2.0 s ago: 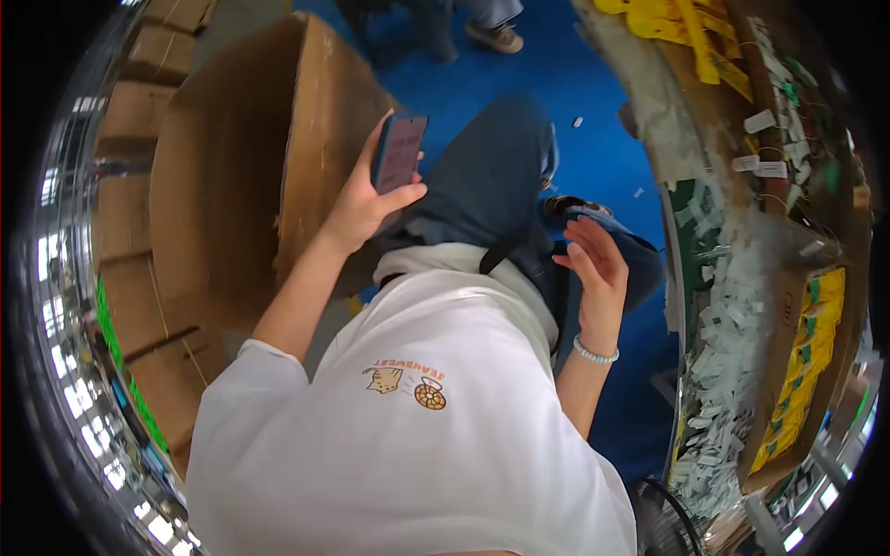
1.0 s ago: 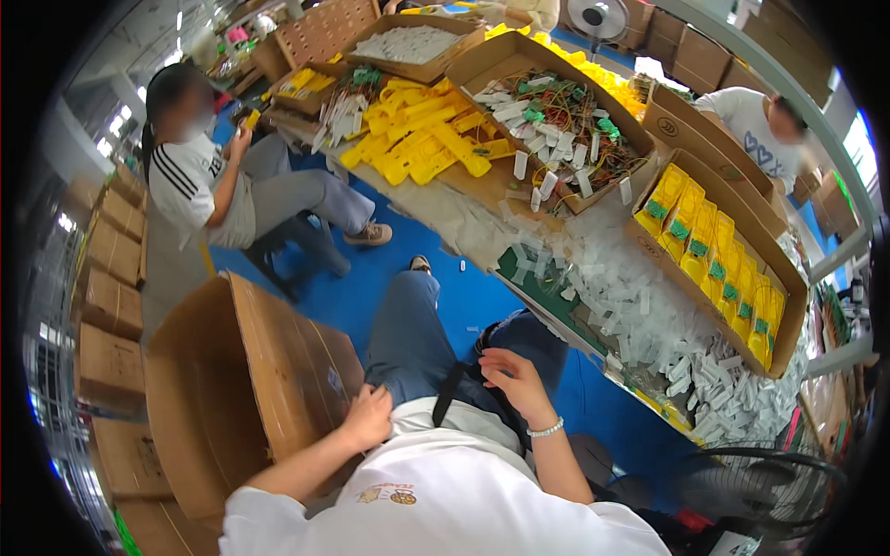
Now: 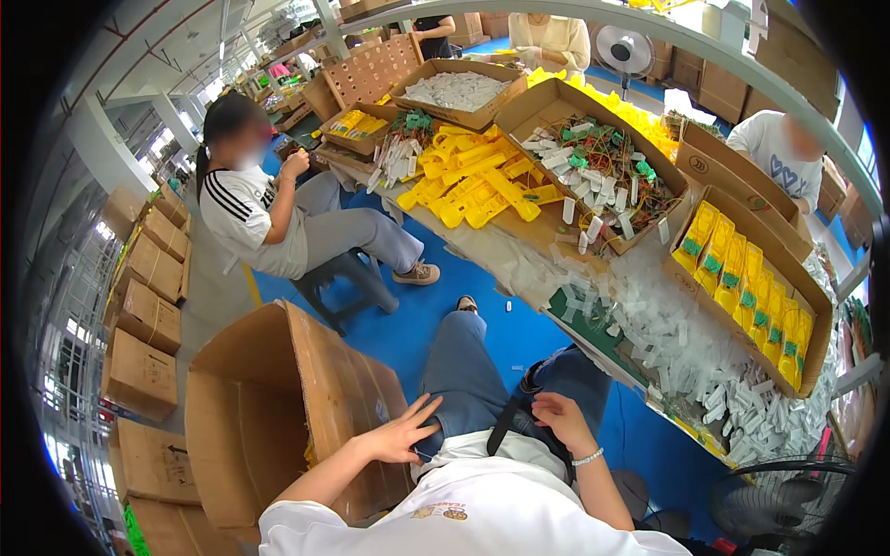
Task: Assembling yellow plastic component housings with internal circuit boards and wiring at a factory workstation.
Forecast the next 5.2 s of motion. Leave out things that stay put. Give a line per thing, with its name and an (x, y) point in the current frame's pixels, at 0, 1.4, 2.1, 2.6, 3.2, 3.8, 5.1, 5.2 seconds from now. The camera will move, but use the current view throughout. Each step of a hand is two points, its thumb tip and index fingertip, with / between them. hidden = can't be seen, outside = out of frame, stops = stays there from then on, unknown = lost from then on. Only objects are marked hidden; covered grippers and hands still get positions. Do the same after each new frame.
yellow plastic housing: hidden hidden hidden hidden hidden (309, 467) (444, 222) (473, 236)
green circuit board with wires: hidden hidden hidden hidden hidden (531, 201) (514, 268) (513, 288)
left hand: (422, 463)/(437, 430) (287, 397)/(289, 385) (342, 466)/(342, 466) (362, 471)/(357, 469) (329, 463)/(330, 461) (297, 454)/(302, 451) (478, 275)/(457, 239) (502, 285)/(481, 251)
right hand: (536, 410)/(534, 398) (524, 398)/(525, 389) (561, 393)/(566, 386) (549, 395)/(552, 385) (502, 291)/(500, 279) (544, 207)/(538, 196) (519, 255)/(513, 260) (518, 280)/(511, 280)

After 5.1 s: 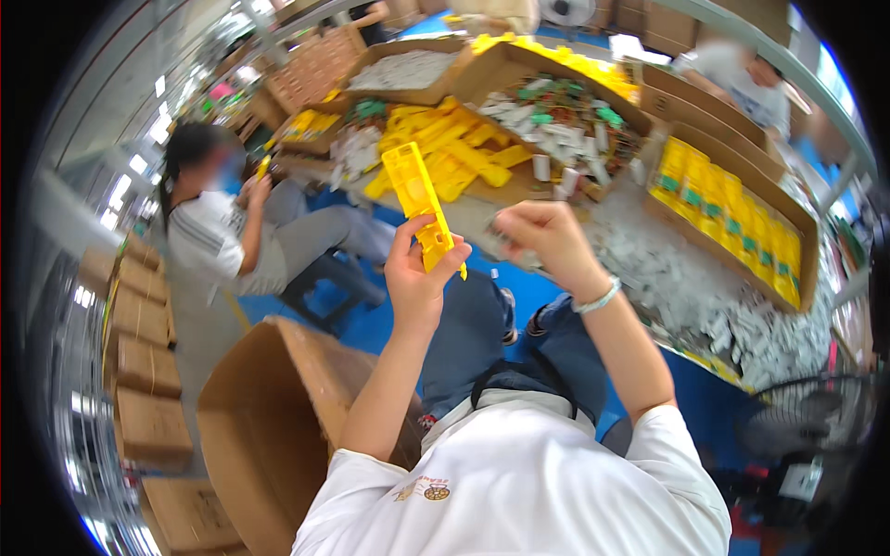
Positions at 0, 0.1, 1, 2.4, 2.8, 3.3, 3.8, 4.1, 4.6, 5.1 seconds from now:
yellow plastic housing: (420, 204) (453, 213) (479, 174) (489, 200) (507, 205) (502, 208) (505, 212) (515, 215) (488, 208) (484, 222)
green circuit board with wires: (499, 236) (504, 257) (529, 225) (530, 236) (509, 239) (503, 242) (506, 245) (515, 248) (495, 234) (488, 250)
left hand: (466, 251)/(436, 219) (491, 256)/(463, 226) (520, 227)/(492, 185) (514, 238)/(499, 214) (504, 241)/(488, 201) (487, 234)/(487, 208) (488, 236)/(489, 210) (498, 239)/(500, 215) (477, 226)/(479, 203) (474, 238)/(478, 208)
right hand: (502, 223)/(497, 228) (507, 248)/(500, 249) (540, 217)/(533, 212) (547, 235)/(545, 231) (525, 235)/(524, 231) (518, 237)/(522, 228) (520, 242)/(516, 226) (527, 242)/(525, 227) (520, 279)/(514, 256) (550, 239)/(552, 217)

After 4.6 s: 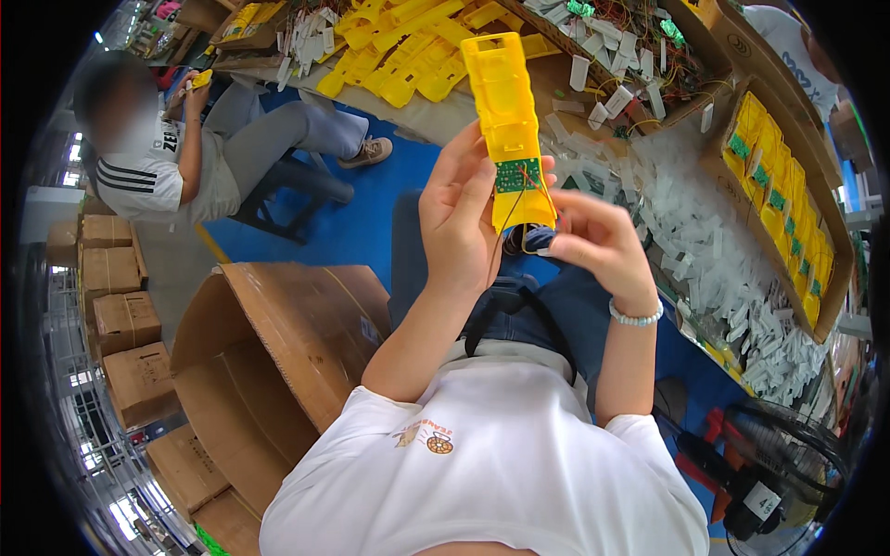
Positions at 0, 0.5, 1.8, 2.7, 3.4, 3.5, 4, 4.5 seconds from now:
yellow plastic housing: (509, 132) (500, 153) (539, 248) (489, 204) (458, 235) (457, 238) (371, 215) (304, 166)
green circuit board with wires: (517, 175) (503, 198) (512, 302) (483, 247) (456, 258) (453, 261) (380, 236) (321, 195)
left hand: (489, 161)/(493, 120) (483, 179)/(489, 127) (498, 258)/(540, 234) (475, 232)/(466, 209) (455, 249)/(457, 225) (452, 252)/(456, 231) (357, 226)/(370, 203) (284, 181)/(302, 150)
right hand: (544, 242)/(537, 201) (597, 193)/(610, 166) (563, 170)/(558, 159) (491, 195)/(486, 170) outside outside outside outside

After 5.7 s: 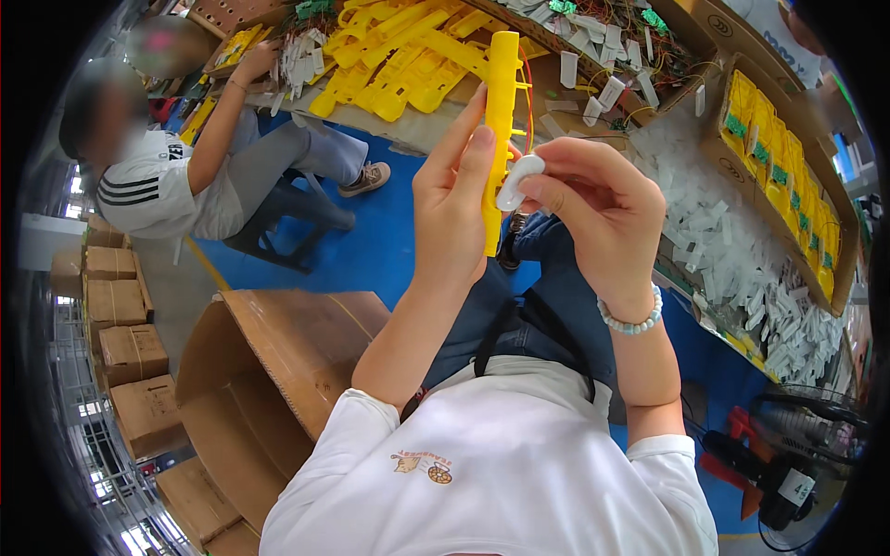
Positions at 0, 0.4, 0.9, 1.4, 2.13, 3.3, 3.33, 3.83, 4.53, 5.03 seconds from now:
yellow plastic housing: (499, 139) (500, 141) (492, 141) (503, 144) (477, 142) (487, 158) (485, 159) (483, 167) (464, 142) (474, 145)
green circuit board with wires: hidden hidden hidden hidden hidden (489, 186) (488, 187) (484, 206) (490, 179) hidden
white oval plastic port cover: (519, 182) (510, 179) (502, 173) (509, 172) (494, 173) (467, 179) (466, 181) (462, 200) (475, 179) (492, 173)
left hand: (478, 127)/(487, 92) (488, 141)/(481, 100) (481, 136)/(475, 101) (487, 135)/(486, 106) (464, 142)/(464, 108) (437, 151)/(487, 127) (438, 153)/(490, 130) (438, 160)/(496, 146) (452, 146)/(459, 111) (482, 148)/(469, 117)
right hand: (539, 182)/(540, 152) (524, 179)/(522, 153) (515, 164)/(512, 148) (517, 165)/(510, 166) (498, 162)/(501, 160) (511, 205)/(500, 176) (512, 209)/(500, 180) (511, 240)/(498, 205) (501, 218)/(506, 183) (506, 197)/(503, 175)

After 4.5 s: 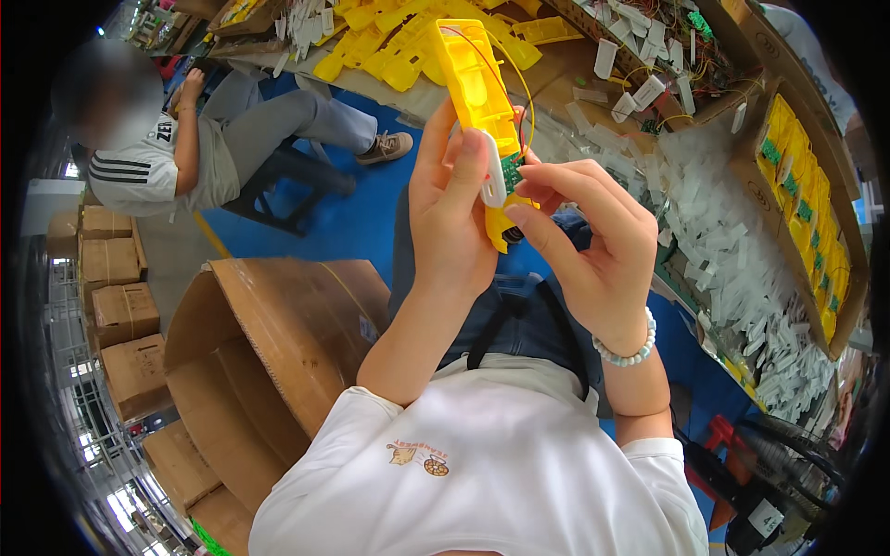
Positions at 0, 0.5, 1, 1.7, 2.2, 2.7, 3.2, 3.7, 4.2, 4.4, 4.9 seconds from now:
yellow plastic housing: (484, 125) (494, 128) (493, 130) (486, 136) (492, 140) (520, 146) (517, 148) (466, 127) (458, 127) (505, 117) (848, 261)
green circuit board with wires: (510, 172) hidden hidden hidden hidden (525, 190) (516, 194) (532, 176) (534, 177) (561, 176) (709, 200)
white oval plastic port cover: (492, 170) (512, 163) (510, 163) (509, 170) (511, 177) (499, 174) (491, 180) (502, 189) (503, 193) (539, 187) (844, 281)
left hand: (470, 130)/(481, 88) (504, 135)/(491, 95) (505, 137)/(486, 98) (497, 149)/(486, 114) (496, 148)/(488, 110) (477, 139)/(527, 112) (471, 147)/(525, 121) (469, 169)/(468, 102) (475, 178)/(473, 108) (526, 178)/(500, 104) (502, 239)/(509, 227)
right hand: (518, 218)/(529, 180) (525, 193)/(524, 167) (522, 188)/(524, 168) (518, 201)/(520, 185) (518, 203)/(529, 193) (538, 215)/(546, 181) (531, 220)/(526, 188) (522, 220)/(563, 154) (533, 215)/(558, 160) (554, 215)/(583, 160) (829, 284)/(837, 279)

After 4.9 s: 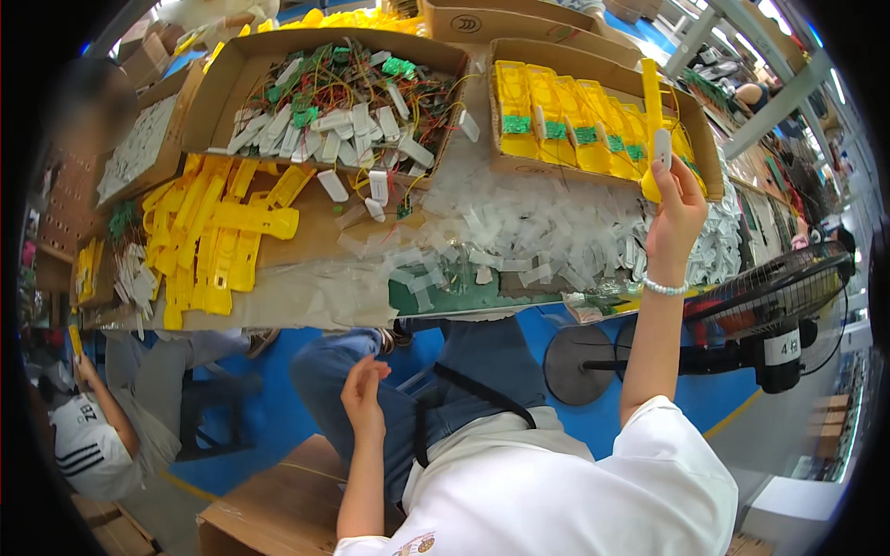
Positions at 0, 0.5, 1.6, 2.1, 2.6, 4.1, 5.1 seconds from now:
yellow plastic housing: (654, 131) (520, 120) (305, 295) (326, 284) (334, 280) (315, 299) (276, 328)
green circuit board with wires: (453, 260) (571, 181) (365, 323) (376, 319) (380, 316) (337, 320) (342, 337)
white oval plastic port cover: (663, 149) (550, 195) (328, 333) (338, 325) (343, 320) (317, 329) (331, 359)
left hand: (376, 372)/(375, 358) (391, 363)/(386, 338) (348, 322)/(313, 281) (355, 320)/(324, 272) (362, 316)/(324, 276) (289, 314)/(271, 270) (303, 366)/(257, 332)
right hand: (650, 169)/(657, 154) (549, 211)/(581, 165) (379, 309)/(370, 286) (385, 301)/(375, 280) (387, 297)/(378, 275) (418, 392)/(395, 345) (363, 350)/(352, 310)

